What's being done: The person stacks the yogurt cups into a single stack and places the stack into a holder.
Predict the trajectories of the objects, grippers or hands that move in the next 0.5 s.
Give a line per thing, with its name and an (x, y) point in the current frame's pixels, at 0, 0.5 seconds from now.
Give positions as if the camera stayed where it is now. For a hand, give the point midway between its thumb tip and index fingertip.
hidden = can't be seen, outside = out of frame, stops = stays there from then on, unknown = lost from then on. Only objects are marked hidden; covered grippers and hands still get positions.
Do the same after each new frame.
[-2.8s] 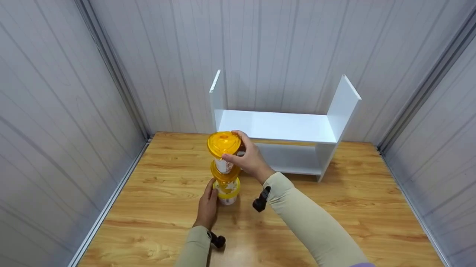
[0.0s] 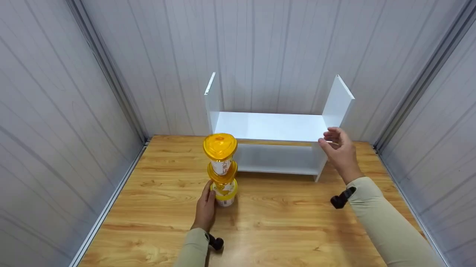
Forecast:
right hand: (321, 133) (334, 132)

